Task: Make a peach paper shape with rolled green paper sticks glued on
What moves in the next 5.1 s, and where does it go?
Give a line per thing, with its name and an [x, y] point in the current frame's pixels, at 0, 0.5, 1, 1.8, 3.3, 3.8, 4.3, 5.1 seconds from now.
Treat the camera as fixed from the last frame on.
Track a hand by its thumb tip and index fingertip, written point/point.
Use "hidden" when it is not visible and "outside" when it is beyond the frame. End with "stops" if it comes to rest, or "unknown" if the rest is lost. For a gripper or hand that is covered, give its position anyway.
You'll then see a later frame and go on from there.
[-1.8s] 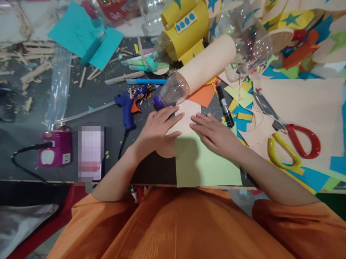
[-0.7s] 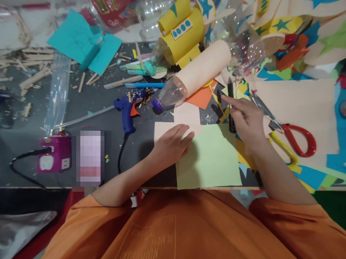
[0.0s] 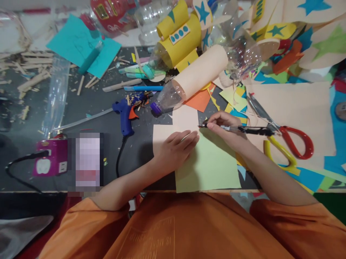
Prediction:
light green paper sheet: [207, 160] [207, 160] [207, 160] [207, 160] [215, 164] [199, 135] [207, 156] [207, 160]
black pen: [237, 129] [242, 125] [240, 126] [261, 118] [215, 101] stops
left hand: [189, 146]/[198, 138] [192, 147]/[198, 138] [192, 147]/[199, 138] [192, 148]/[199, 138] [203, 149]/[201, 151] [185, 125]/[185, 131] [187, 128]/[183, 129] [189, 126]/[185, 129]
right hand: [204, 124]/[209, 126] [207, 124]/[214, 128] [207, 125]/[214, 130] [223, 109]/[225, 114] [219, 137]/[217, 134] [198, 135]/[195, 103] [197, 145]/[186, 134] [196, 145]/[189, 142]

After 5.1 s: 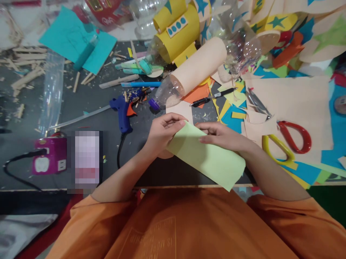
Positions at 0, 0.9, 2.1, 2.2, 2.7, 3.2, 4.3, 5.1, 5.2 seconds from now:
light green paper sheet: [205, 155] [207, 159] [194, 164] [194, 165] [196, 163] [206, 175] [197, 155] [171, 136] [167, 136]
left hand: [187, 122]/[183, 125] [194, 130]/[194, 121] [187, 126]/[194, 123] [187, 126]/[194, 122] [187, 127]/[192, 123] [189, 130]/[187, 134] [181, 119]/[176, 124] [154, 115]/[153, 118] [149, 119]/[146, 121]
right hand: [194, 141]/[187, 138] [195, 123]/[199, 127] [197, 120]/[202, 124] [197, 120]/[202, 124] [196, 121]/[203, 125] [192, 130]/[197, 133] [194, 132]/[198, 135] [196, 130]/[199, 133] [197, 130]/[199, 132]

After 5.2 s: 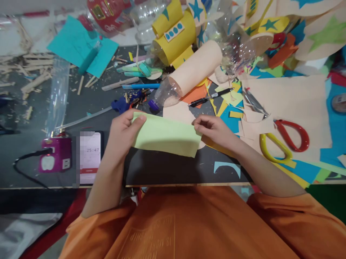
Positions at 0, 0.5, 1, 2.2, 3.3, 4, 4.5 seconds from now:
light green paper sheet: [165, 135] [182, 132] [184, 127] [184, 136] [191, 135] [196, 120] [195, 130]
left hand: [148, 118]/[146, 121] [156, 127]/[153, 131] [160, 116]/[158, 123] [182, 141]/[186, 130] [176, 135]/[180, 124] [170, 144]/[172, 124] [184, 146]/[190, 150]
right hand: [194, 129]/[197, 131] [205, 111]/[209, 115] [204, 107]/[208, 114] [187, 135]/[178, 131] [206, 130]/[202, 119] [223, 137]/[227, 130] [209, 144]/[196, 142]

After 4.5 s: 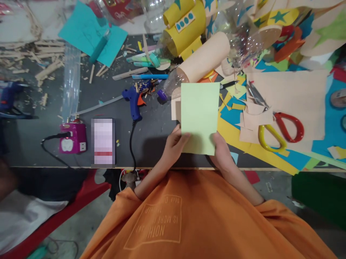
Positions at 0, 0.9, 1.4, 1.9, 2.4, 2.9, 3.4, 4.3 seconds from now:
light green paper sheet: [200, 118] [191, 126] [181, 118] [180, 114] [177, 104] [174, 90] [175, 82] [177, 86]
red and yellow handled scissors: [271, 113] [271, 113] [271, 113] [271, 113] [304, 120] [268, 134] [231, 148] [216, 144]
left hand: [190, 132]/[195, 137] [177, 129]/[177, 130] [165, 124]/[167, 119] [166, 126]/[166, 118] [162, 120]/[160, 116] [158, 110]/[160, 107] [158, 104]/[159, 98] [160, 105]/[161, 98]
right hand: [212, 131]/[200, 130] [214, 127]/[220, 129] [263, 123]/[262, 118] [264, 129]/[271, 111] [286, 129]/[297, 118] unknown

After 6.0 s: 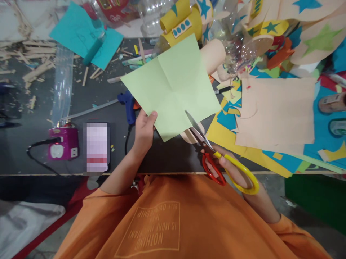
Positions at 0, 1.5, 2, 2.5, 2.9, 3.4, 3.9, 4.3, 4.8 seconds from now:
light green paper sheet: [172, 89] [172, 89] [173, 88] [179, 93] [179, 95] [179, 96] [187, 105] [187, 107] [183, 114]
red and yellow handled scissors: [209, 146] hidden hidden hidden [203, 140] [203, 141] [203, 138] stops
left hand: [156, 111]/[158, 102] [157, 111]/[158, 103] [158, 111]/[159, 104] [161, 114]/[162, 103] [161, 115]/[162, 104] [162, 115]/[163, 105] [167, 120]/[169, 109] [167, 120]/[170, 109] [170, 124]/[171, 111]

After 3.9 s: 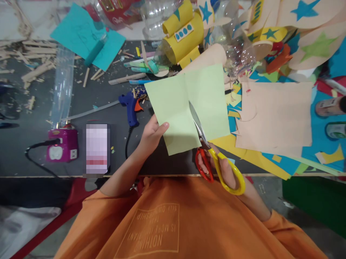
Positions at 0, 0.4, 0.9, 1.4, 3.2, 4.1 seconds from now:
light green paper sheet: [189, 108] [189, 109] [184, 116] [185, 118] [185, 137] [184, 139]
left hand: [169, 123]/[170, 111] [169, 123]/[171, 111] [171, 126]/[173, 113] [174, 128]/[175, 112] [172, 126]/[174, 122] [173, 128]/[176, 119]
right hand: [220, 159]/[202, 160] [216, 158]/[203, 158] [225, 158]/[200, 157] [220, 156]/[200, 151] [220, 159]/[198, 154] unknown

